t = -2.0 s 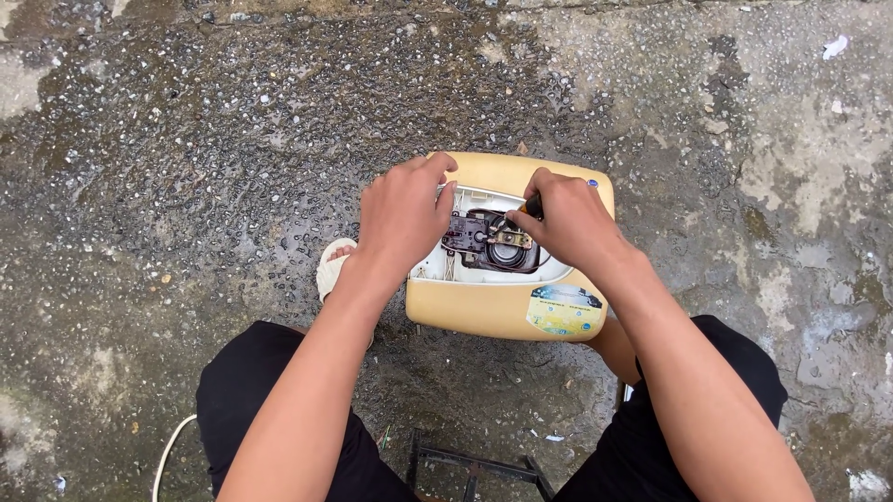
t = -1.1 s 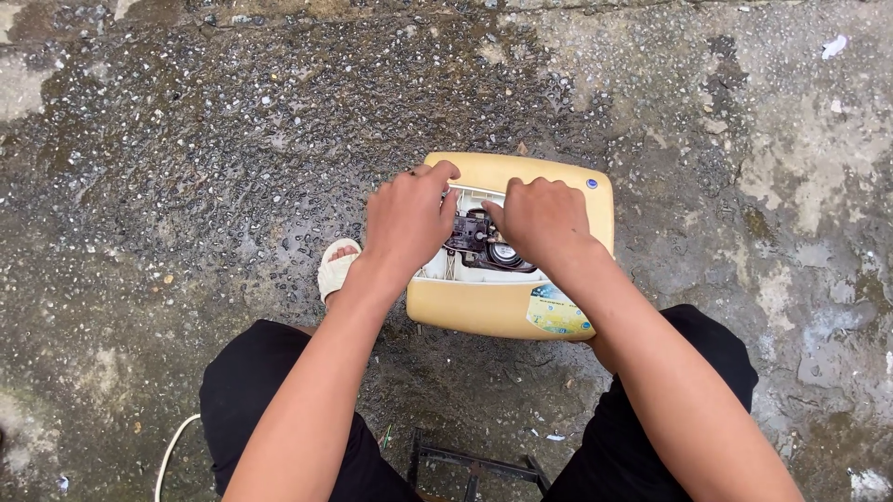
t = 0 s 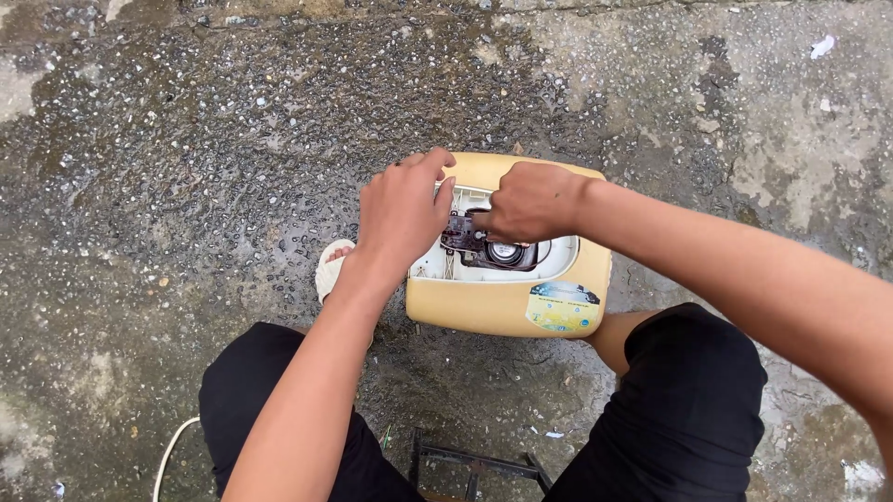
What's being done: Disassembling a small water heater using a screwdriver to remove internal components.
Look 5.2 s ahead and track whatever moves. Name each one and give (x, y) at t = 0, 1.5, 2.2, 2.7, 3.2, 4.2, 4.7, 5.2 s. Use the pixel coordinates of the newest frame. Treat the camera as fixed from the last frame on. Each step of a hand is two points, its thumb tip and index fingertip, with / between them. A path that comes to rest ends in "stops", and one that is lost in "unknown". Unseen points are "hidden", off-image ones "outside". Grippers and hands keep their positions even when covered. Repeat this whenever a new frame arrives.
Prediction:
left hand: (444, 184)/(450, 167) (449, 186)/(454, 172) (442, 177)/(450, 162) (444, 183)/(451, 170) (445, 184)/(450, 174) (450, 180)/(456, 167) (442, 179)/(449, 165) (497, 239)/(491, 197)
right hand: (491, 235)/(498, 222) (510, 221)/(515, 207) (483, 219)/(518, 234) (511, 216)/(515, 207) (506, 209)/(509, 210) (490, 238)/(486, 203) (505, 204)/(508, 205) (496, 218)/(512, 195)

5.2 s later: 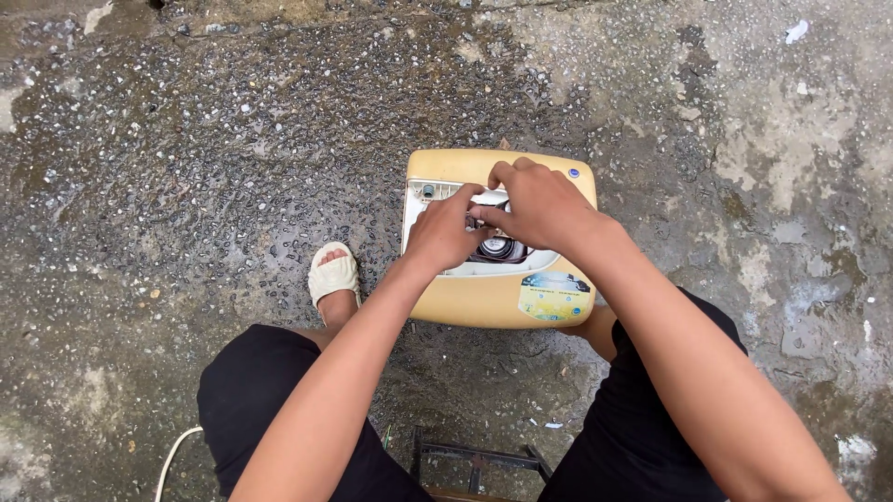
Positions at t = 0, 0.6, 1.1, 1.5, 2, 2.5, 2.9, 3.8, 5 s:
black and orange screwdriver: (481, 212) (493, 209) (493, 203) (496, 198) (495, 202) (498, 203) (497, 203) stops
left hand: (485, 233)/(478, 192) (487, 229)/(487, 208) (498, 226)/(479, 202) (491, 220)/(490, 197) (507, 226)/(494, 197) (500, 220)/(483, 204) (496, 231)/(489, 205) (488, 224)/(490, 197) (495, 219)/(481, 199)
right hand: (483, 212)/(498, 189) (506, 216)/(493, 202) (491, 212)/(484, 195) (491, 225)/(482, 192) (492, 211)/(492, 194) (485, 216)/(497, 179) (497, 212)/(491, 197) (500, 212)/(486, 192) (491, 206)/(496, 193)

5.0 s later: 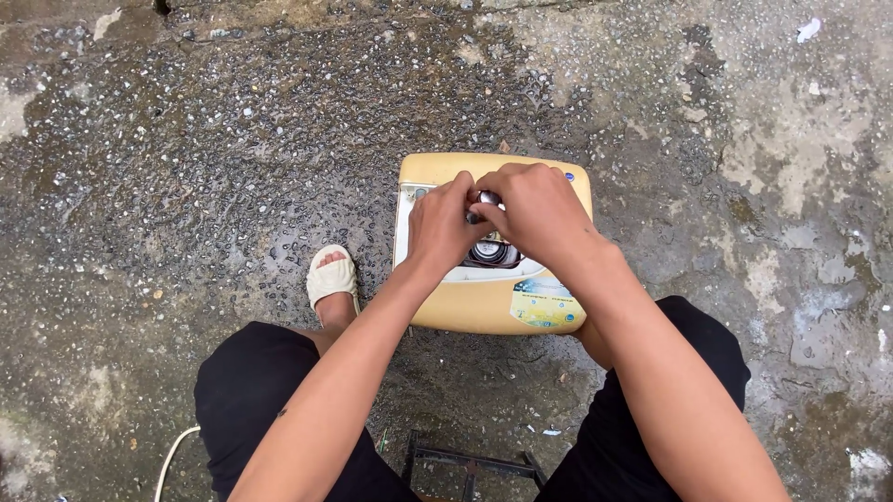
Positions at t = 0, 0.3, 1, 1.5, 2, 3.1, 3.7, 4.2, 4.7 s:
left hand: (486, 223)/(472, 203) (479, 225)/(480, 203) (485, 228)/(476, 206) (479, 230)/(488, 192) (475, 224)/(479, 195) (485, 232)/(489, 196) (477, 227)/(483, 205) (482, 227)/(473, 203) (476, 230)/(486, 199)
right hand: (480, 210)/(485, 197) (481, 222)/(478, 189) (485, 210)/(489, 192) (485, 212)/(476, 192) (480, 214)/(476, 188) (481, 211)/(471, 193) (486, 216)/(472, 185) (483, 207)/(485, 186) (489, 213)/(476, 194)

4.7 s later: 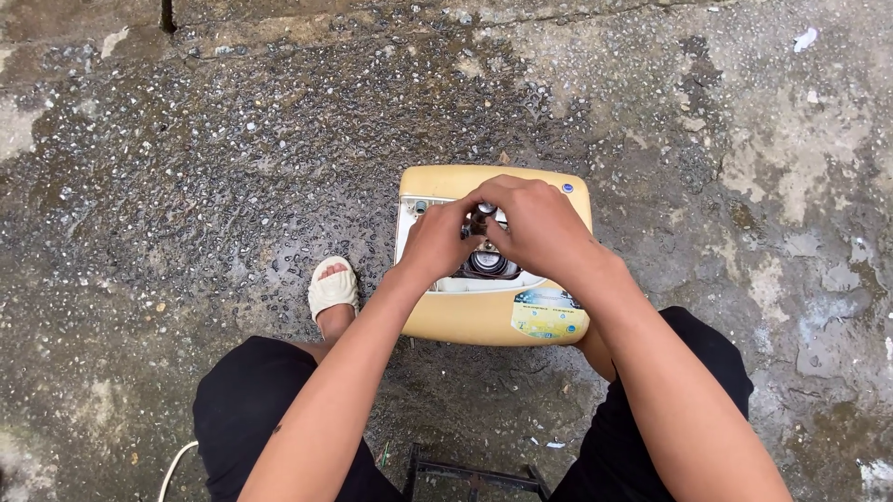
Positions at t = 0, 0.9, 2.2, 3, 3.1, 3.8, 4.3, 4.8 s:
black and orange screwdriver: (483, 212) (481, 210) (346, 125) (380, 221) (376, 226) (383, 215) (379, 218) (424, 206)
small metal screw: hidden hidden (458, 162) (664, 418) (666, 407) (639, 370) hidden hidden
left hand: (475, 241)/(484, 210) (474, 233)/(476, 220) (371, 126)/(371, 122) (381, 215)/(377, 210) (379, 221)/(378, 215) (383, 204)/(378, 210) (381, 210)/(377, 214) (435, 212)/(435, 204)
right hand: (486, 225)/(473, 206) (493, 232)/(480, 186) (621, 213)/(596, 199) (651, 399)/(649, 399) (651, 388)/(651, 393) (642, 366)/(643, 361) (667, 354)/(671, 349) (691, 378)/(690, 368)

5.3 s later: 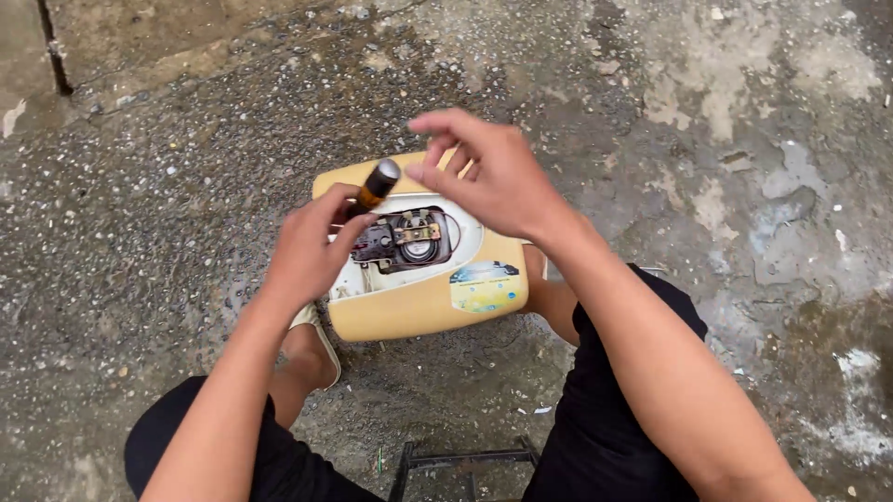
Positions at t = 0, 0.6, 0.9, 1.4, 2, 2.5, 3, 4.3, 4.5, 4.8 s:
black and orange screwdriver: (371, 192) (444, 157) (454, 148) (473, 187) (687, 295) (682, 291) (427, 189) (351, 231) stops
small dark heater component: hidden hidden hidden (404, 180) (687, 232) hidden hidden hidden hidden hidden
left hand: (374, 215)/(368, 195) (396, 249)/(392, 226) (401, 247)/(392, 231) (392, 162)/(404, 174) (383, 192)/(398, 191) (361, 222)/(374, 224) (354, 240)/(363, 219) (359, 254)/(364, 243) stops
right hand: (416, 172)/(413, 122) (442, 166)/(450, 126) (452, 154)/(458, 132) (414, 162)/(411, 159) (694, 233)/(695, 243) (705, 251)/(703, 258) (417, 170)/(430, 159) (330, 251)/(348, 228) (325, 250)/(348, 231) (327, 252)/(354, 233)

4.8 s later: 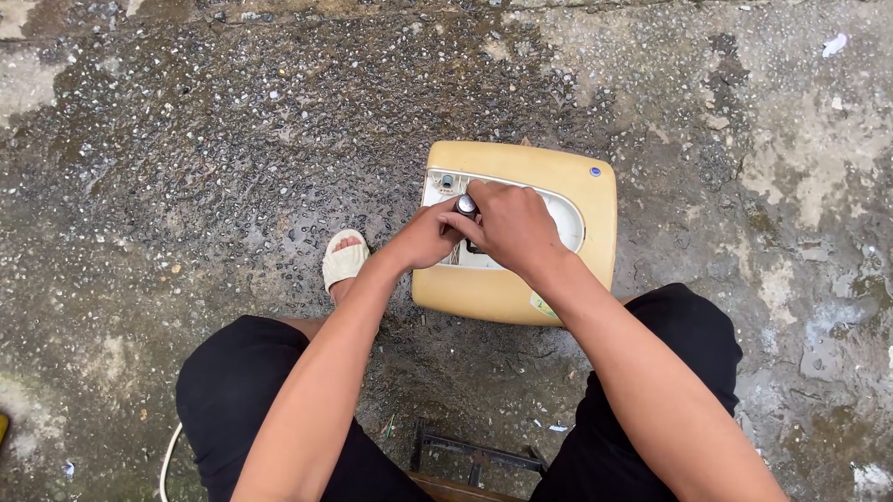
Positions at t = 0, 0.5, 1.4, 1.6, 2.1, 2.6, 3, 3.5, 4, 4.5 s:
black and orange screwdriver: (465, 206) (468, 206) (458, 212) (453, 214) (441, 222) (456, 214) (459, 203) (459, 209) (455, 210) (460, 201)
left hand: (464, 227)/(477, 219) (466, 227)/(476, 221) (457, 231)/(463, 236) (456, 229)/(458, 236) (461, 236)/(450, 216) (451, 248)/(452, 203) (460, 231)/(454, 198) (459, 229)/(464, 206) (460, 233)/(464, 206) (454, 229)/(460, 184)
right hand: (449, 217)/(476, 206) (452, 216)/(484, 212) (453, 215)/(474, 208) (448, 216)/(464, 206) (455, 233)/(447, 215) (460, 231)/(456, 199) (460, 238)/(454, 192) (476, 218)/(460, 201) (464, 219)/(450, 200) (463, 213)/(443, 190)

